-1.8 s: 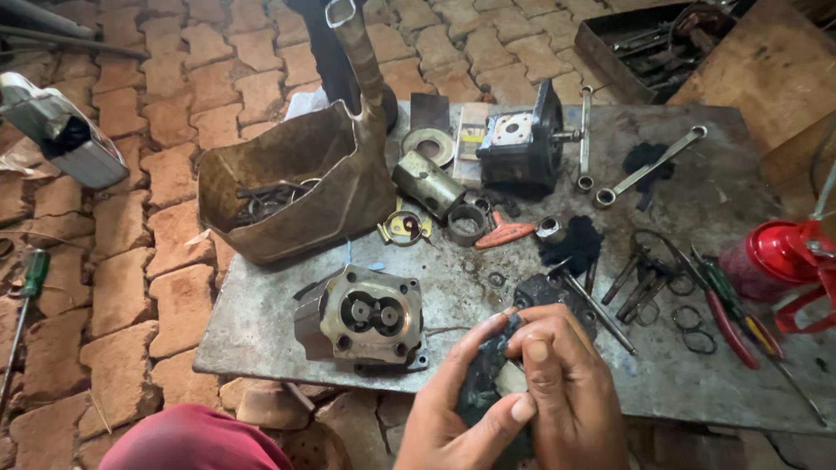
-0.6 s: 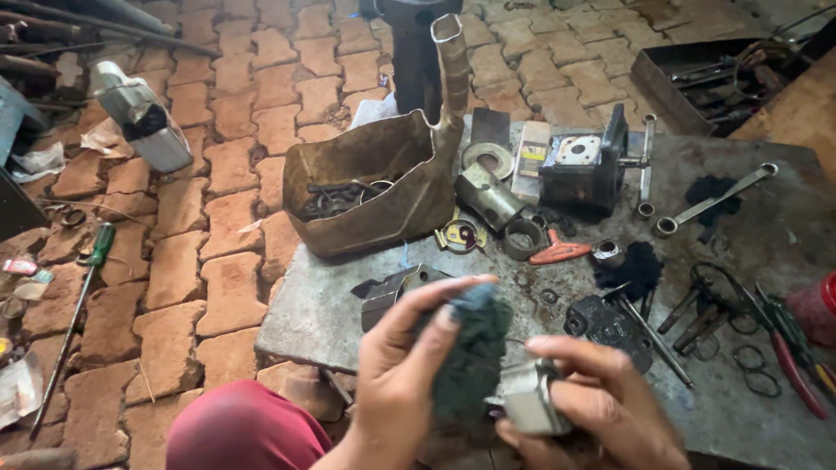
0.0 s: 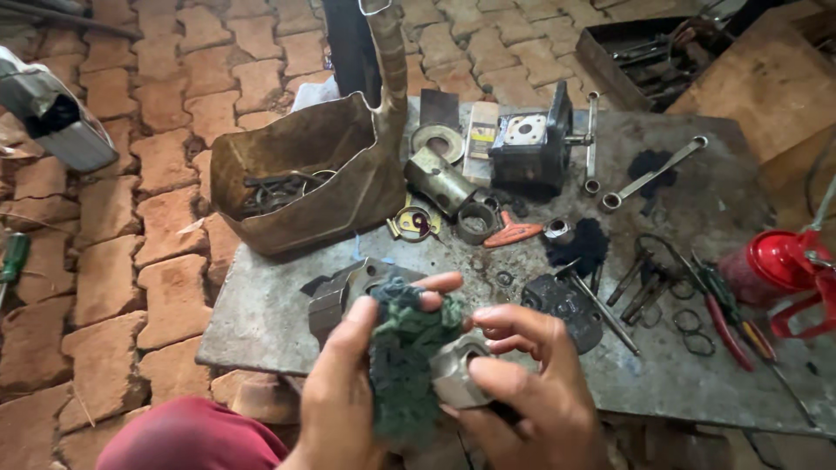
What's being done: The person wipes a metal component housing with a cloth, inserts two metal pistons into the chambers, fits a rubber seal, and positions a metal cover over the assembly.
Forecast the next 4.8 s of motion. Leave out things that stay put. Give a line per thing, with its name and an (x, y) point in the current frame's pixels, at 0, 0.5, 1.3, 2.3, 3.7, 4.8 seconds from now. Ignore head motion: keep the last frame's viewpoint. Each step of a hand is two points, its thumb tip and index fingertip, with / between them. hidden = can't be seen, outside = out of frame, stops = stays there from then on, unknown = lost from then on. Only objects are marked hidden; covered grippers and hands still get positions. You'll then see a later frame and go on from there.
dark green cloth: (408, 359) (432, 386) (413, 365) (439, 378) (303, 282) (327, 299)
metal pump housing: (346, 295) (346, 295) (346, 295) (346, 295) (346, 295) (388, 292)
cylindrical metal piston: (461, 372) (489, 382) (464, 348) (495, 371) (469, 301) hidden
left hand: (367, 316)/(438, 294) (436, 382)/(462, 339) (460, 374)/(450, 322) (434, 343)/(441, 306) (301, 237)/(302, 223) (329, 289)/(340, 260)
right hand: (454, 405)/(466, 369) (477, 411)/(489, 373) (492, 383)/(524, 324) (519, 349)/(495, 341) (438, 257)/(453, 240) (389, 350)/(428, 256)

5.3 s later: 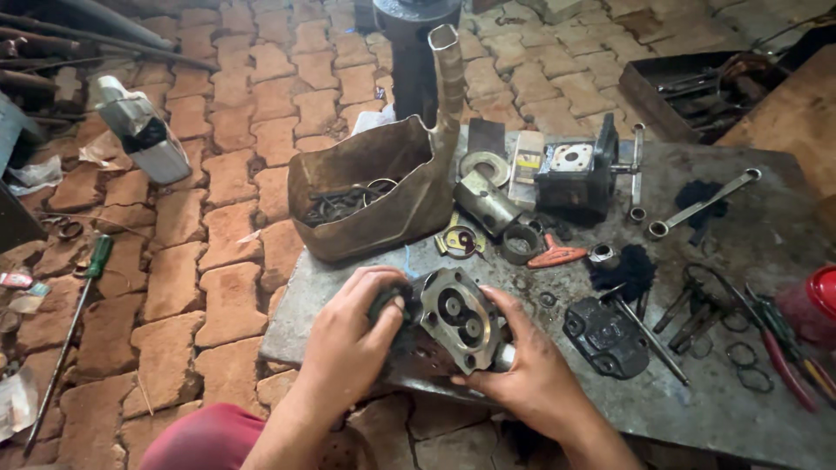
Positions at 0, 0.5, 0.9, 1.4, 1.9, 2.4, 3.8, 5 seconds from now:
dark green cloth: (391, 311) (395, 327) (398, 332) (398, 332) (395, 334) (397, 333) (396, 338) (397, 341)
cylindrical metal piston: (504, 356) (503, 367) (526, 377) hidden hidden hidden (544, 333) (517, 349)
left hand: (399, 300)/(400, 280) (431, 347)/(430, 275) (428, 378)/(431, 274) (428, 378)/(433, 273) (428, 376)/(431, 273) (427, 376)/(430, 274) (428, 379)/(431, 274) (429, 383)/(432, 278)
right hand: (456, 380)/(482, 286) (468, 386)/(481, 295) (482, 390)/(484, 295) (494, 397)/(478, 312) (482, 430)/(476, 359) (442, 402)/(442, 315) (535, 352)/(542, 304) (533, 380)/(516, 317)

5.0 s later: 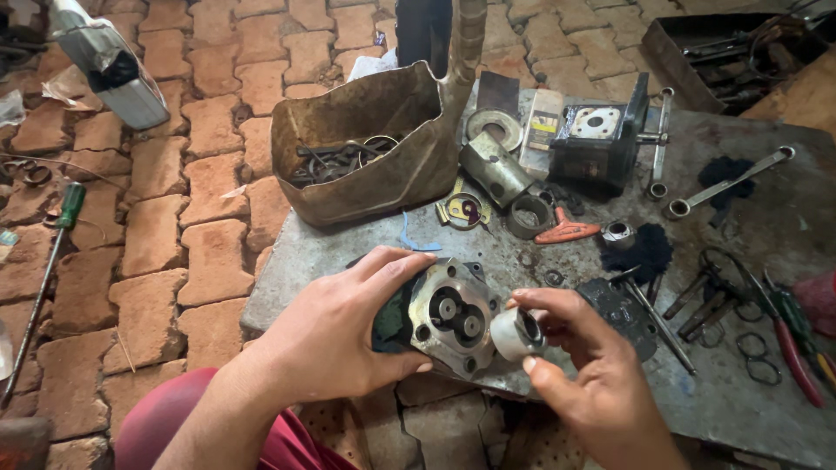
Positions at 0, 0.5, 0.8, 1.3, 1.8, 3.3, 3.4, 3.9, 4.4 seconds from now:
cylindrical metal piston: (517, 334) (483, 334) (485, 335) (476, 333) stops
cylindrical metal piston: (618, 235) (618, 235) (618, 235) (618, 235) (618, 235) (616, 235) (616, 232) (610, 314) (588, 329)
right hand: (533, 368)/(519, 301) (507, 359)/(487, 327) (506, 356)/(492, 330) (501, 352)/(488, 337) (470, 358)/(505, 301) (602, 241)/(624, 211) (599, 237)/(624, 212) (645, 329)/(625, 268) (609, 368)/(602, 295)

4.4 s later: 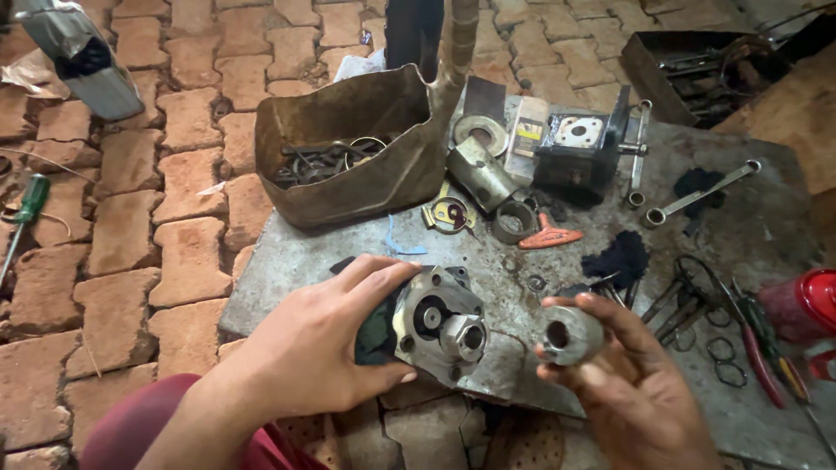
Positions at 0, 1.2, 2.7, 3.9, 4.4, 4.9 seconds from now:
cylindrical metal piston: (570, 336) (535, 326) (444, 314) (448, 309) stops
right hand: (587, 373)/(582, 302) (538, 360)/(551, 304) (448, 344)/(465, 292) (451, 339)/(464, 285) (449, 341)/(465, 287) (443, 345)/(477, 277)

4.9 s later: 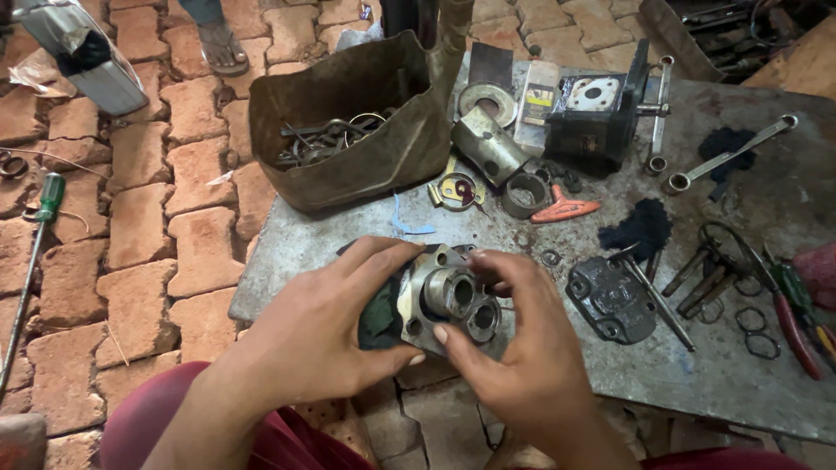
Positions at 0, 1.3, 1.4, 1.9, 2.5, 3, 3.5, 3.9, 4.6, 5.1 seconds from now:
dark green cloth: (378, 317) (379, 318) (381, 314) (381, 316) (381, 318) (384, 313) (382, 313) (389, 306) stops
left hand: (413, 358)/(418, 246) (413, 357)/(418, 245) (413, 355)/(418, 244) (416, 354)/(418, 245) (417, 354)/(419, 247) (418, 354)/(424, 246) (415, 354)/(420, 248) (446, 353)/(423, 245) (442, 355)/(425, 239) (437, 355)/(425, 241)
right hand: (446, 329)/(479, 257) (471, 350)/(491, 292) (468, 351)/(489, 282) (450, 332)/(466, 271) (449, 334)/(463, 273) (450, 335)/(463, 273) (463, 354)/(491, 278) (470, 351)/(492, 295) (474, 349)/(496, 291) (480, 350)/(503, 287)

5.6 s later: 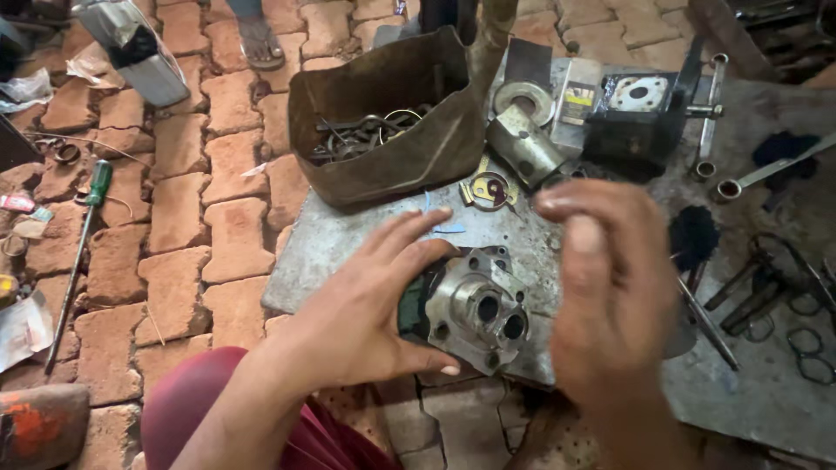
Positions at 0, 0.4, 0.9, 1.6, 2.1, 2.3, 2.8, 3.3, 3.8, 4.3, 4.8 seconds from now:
dark green cloth: (413, 308) (414, 303) (422, 296) (426, 299) (430, 281) (430, 278) (426, 259) (414, 266) (405, 266) (325, 229) (337, 257)
metal pump housing: (464, 315) (465, 312) (476, 302) (461, 305) (480, 290) (481, 291) (475, 275) (469, 282) (474, 299) (518, 271) (477, 279)
cylindrical metal piston: (511, 326) (511, 322) (518, 312) (521, 304) (523, 299) (524, 295) (520, 283) (512, 286) (521, 289) (591, 262) (545, 283)
cylindrical metal piston: (478, 305) (478, 305) (487, 295) (490, 285) (492, 279) (494, 277) (492, 260) (481, 262) (490, 250) (573, 220) (524, 241)
left hand: (452, 365)/(455, 241) (453, 366)/(451, 241) (459, 361)/(453, 238) (458, 371)/(467, 230) (462, 353)/(469, 218) (464, 349)/(471, 218) (465, 326)/(471, 210) (463, 332)/(463, 209) (468, 296)/(457, 205) (371, 224)/(330, 171) (481, 283)/(449, 213)
right hand: (570, 223)/(549, 216) (541, 190)/(523, 180) (548, 176)/(543, 143) (501, 195)/(489, 189) (584, 265)/(574, 250) (543, 313)/(536, 274) (493, 320)/(529, 252) (455, 336)/(524, 246) (463, 332)/(538, 249) (552, 307)/(594, 245) (496, 321)/(564, 259)

